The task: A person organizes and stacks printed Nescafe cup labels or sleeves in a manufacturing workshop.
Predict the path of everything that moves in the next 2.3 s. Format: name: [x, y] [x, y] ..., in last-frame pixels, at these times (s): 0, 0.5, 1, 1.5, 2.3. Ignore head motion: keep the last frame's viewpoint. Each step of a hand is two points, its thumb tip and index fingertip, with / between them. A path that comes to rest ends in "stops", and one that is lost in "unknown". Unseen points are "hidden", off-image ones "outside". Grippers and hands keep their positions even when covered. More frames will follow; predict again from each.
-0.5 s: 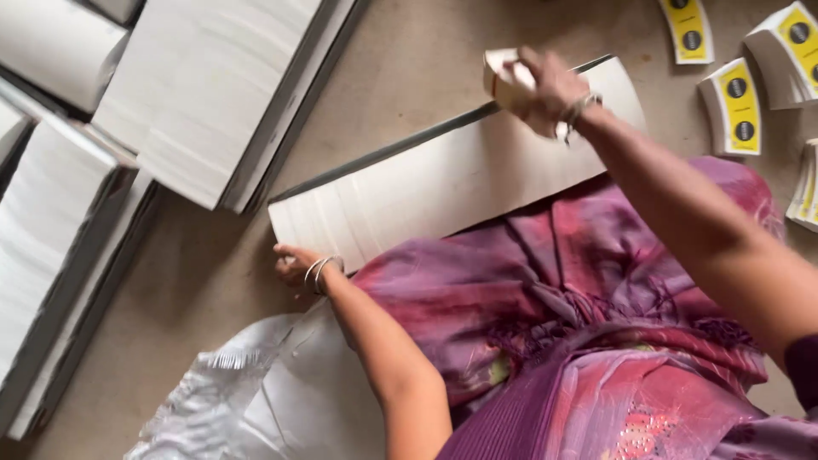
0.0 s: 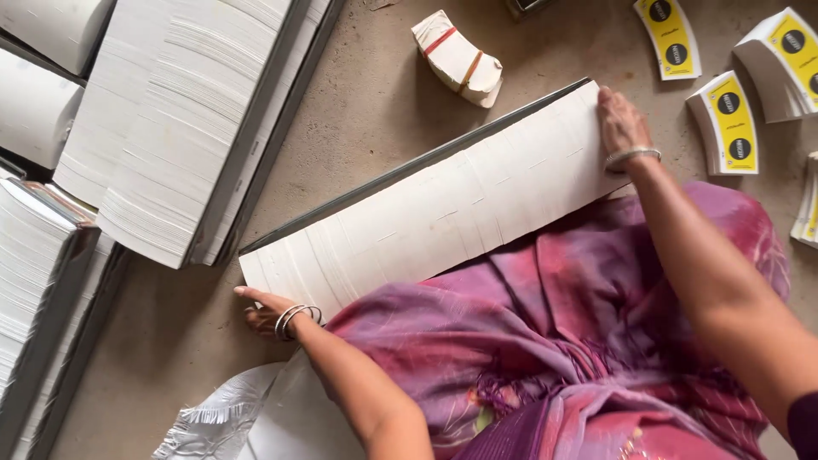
long metal tray of white cup blanks: [424, 207] [463, 176] [464, 178] [461, 187] [478, 187]
left hand: [237, 289]/[262, 308] [229, 326]/[256, 292] [224, 322]/[237, 277] [219, 334]/[224, 281] [486, 112]/[491, 97]
right hand: [607, 93]/[605, 112] [682, 81]/[652, 107] [699, 91]/[667, 110] [694, 98]/[661, 114] [665, 148]/[664, 140]

